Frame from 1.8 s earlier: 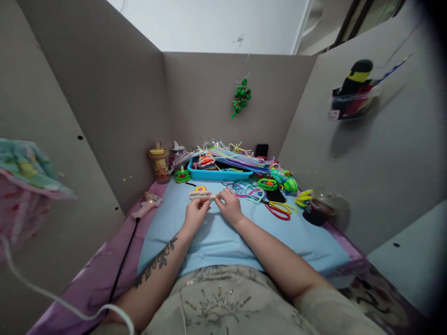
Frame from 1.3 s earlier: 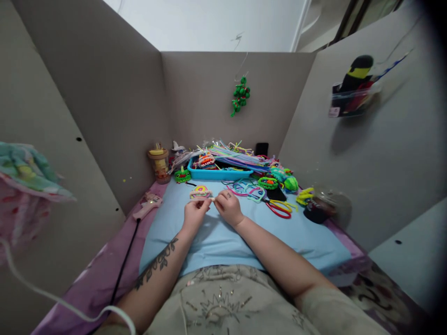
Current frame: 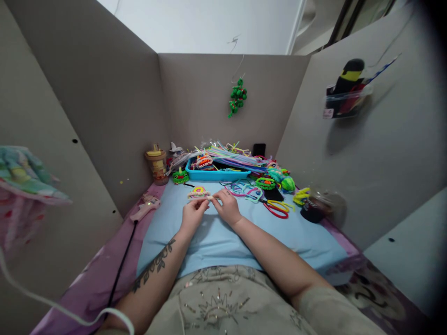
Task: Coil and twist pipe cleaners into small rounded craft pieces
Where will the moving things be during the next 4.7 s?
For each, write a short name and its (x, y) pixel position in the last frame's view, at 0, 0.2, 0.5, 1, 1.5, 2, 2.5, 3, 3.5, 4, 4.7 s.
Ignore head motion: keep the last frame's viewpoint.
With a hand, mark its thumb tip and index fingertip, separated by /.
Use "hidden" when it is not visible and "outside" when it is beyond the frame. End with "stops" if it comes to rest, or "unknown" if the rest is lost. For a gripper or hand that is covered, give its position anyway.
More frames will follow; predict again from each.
pale pink pipe cleaner: (210, 198) (210, 198) (210, 200) (209, 200) (203, 215) (206, 212) (208, 200) (201, 191) (202, 199) (205, 192) (206, 199)
left hand: (208, 201)/(208, 200) (209, 200)/(209, 201) (209, 200)/(209, 202) (208, 201)/(208, 199) (207, 203)/(210, 201) (205, 204)/(207, 202) (204, 202)/(206, 200) (203, 200)/(203, 206) (205, 201)/(200, 209) (205, 203)/(207, 200) (205, 202)/(206, 201)

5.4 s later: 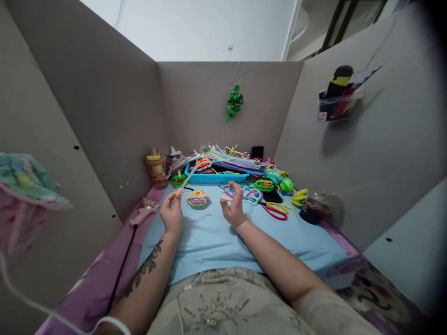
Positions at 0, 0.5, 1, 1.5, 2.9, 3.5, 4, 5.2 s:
pale pink pipe cleaner: (184, 184) (208, 202) (212, 218) (200, 217) (206, 206) stops
left hand: (180, 195)/(181, 193) (205, 203)/(205, 206) (208, 206)/(207, 205) (205, 207)/(203, 205) (204, 201)/(202, 214) stops
right hand: (222, 202)/(228, 185) (213, 206)/(211, 198) (210, 205)/(206, 203) (211, 203)/(207, 202) (212, 204)/(209, 203) stops

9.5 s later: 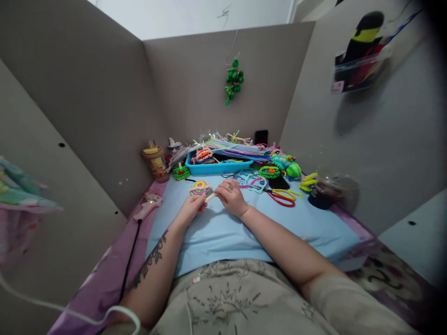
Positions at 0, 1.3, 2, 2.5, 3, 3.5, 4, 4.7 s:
left hand: (207, 194)/(206, 206) (204, 194)/(202, 208) (203, 195)/(203, 206) (204, 194)/(205, 207) (203, 194)/(203, 205) (205, 198)/(206, 194) (205, 197)/(206, 194) (206, 198)/(207, 205)

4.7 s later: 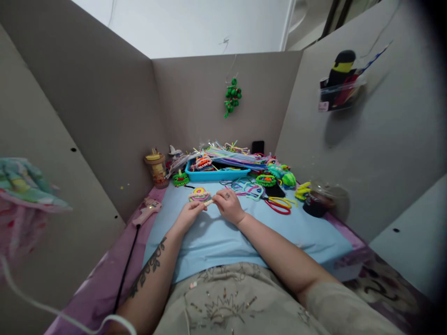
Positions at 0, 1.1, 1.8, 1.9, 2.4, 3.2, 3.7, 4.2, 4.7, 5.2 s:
pale pink pipe cleaner: (208, 202) (208, 201) (208, 200) (208, 199) (207, 201) (207, 203) (208, 202) (193, 198) (194, 194) (190, 201)
left hand: (206, 204)/(206, 211) (206, 204)/(207, 210) (204, 202)/(205, 206) (203, 202)/(205, 202) (203, 203)/(204, 201) (205, 204)/(205, 202) (206, 206)/(207, 204) (195, 199)/(198, 196) (196, 196)/(201, 193) (192, 195)/(197, 192)
right hand: (215, 200)/(212, 200) (215, 199)/(212, 198) (215, 200)/(211, 195) (216, 198)/(213, 196) (213, 202)/(211, 199) (211, 204)/(211, 205) (214, 202)/(210, 203) (241, 183)/(238, 183) (224, 195)/(224, 193) (231, 186)/(228, 184)

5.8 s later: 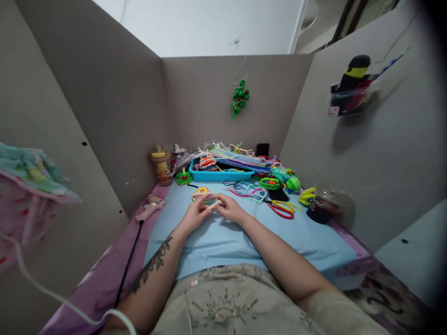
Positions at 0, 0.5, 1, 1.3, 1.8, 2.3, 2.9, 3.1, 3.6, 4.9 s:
left hand: (214, 210)/(212, 195) (212, 206)/(212, 206) (212, 206)/(211, 207) (213, 208)/(211, 207) (208, 202)/(207, 202) (209, 204)/(211, 200) (210, 205)/(210, 201) (211, 205)/(211, 203) stops

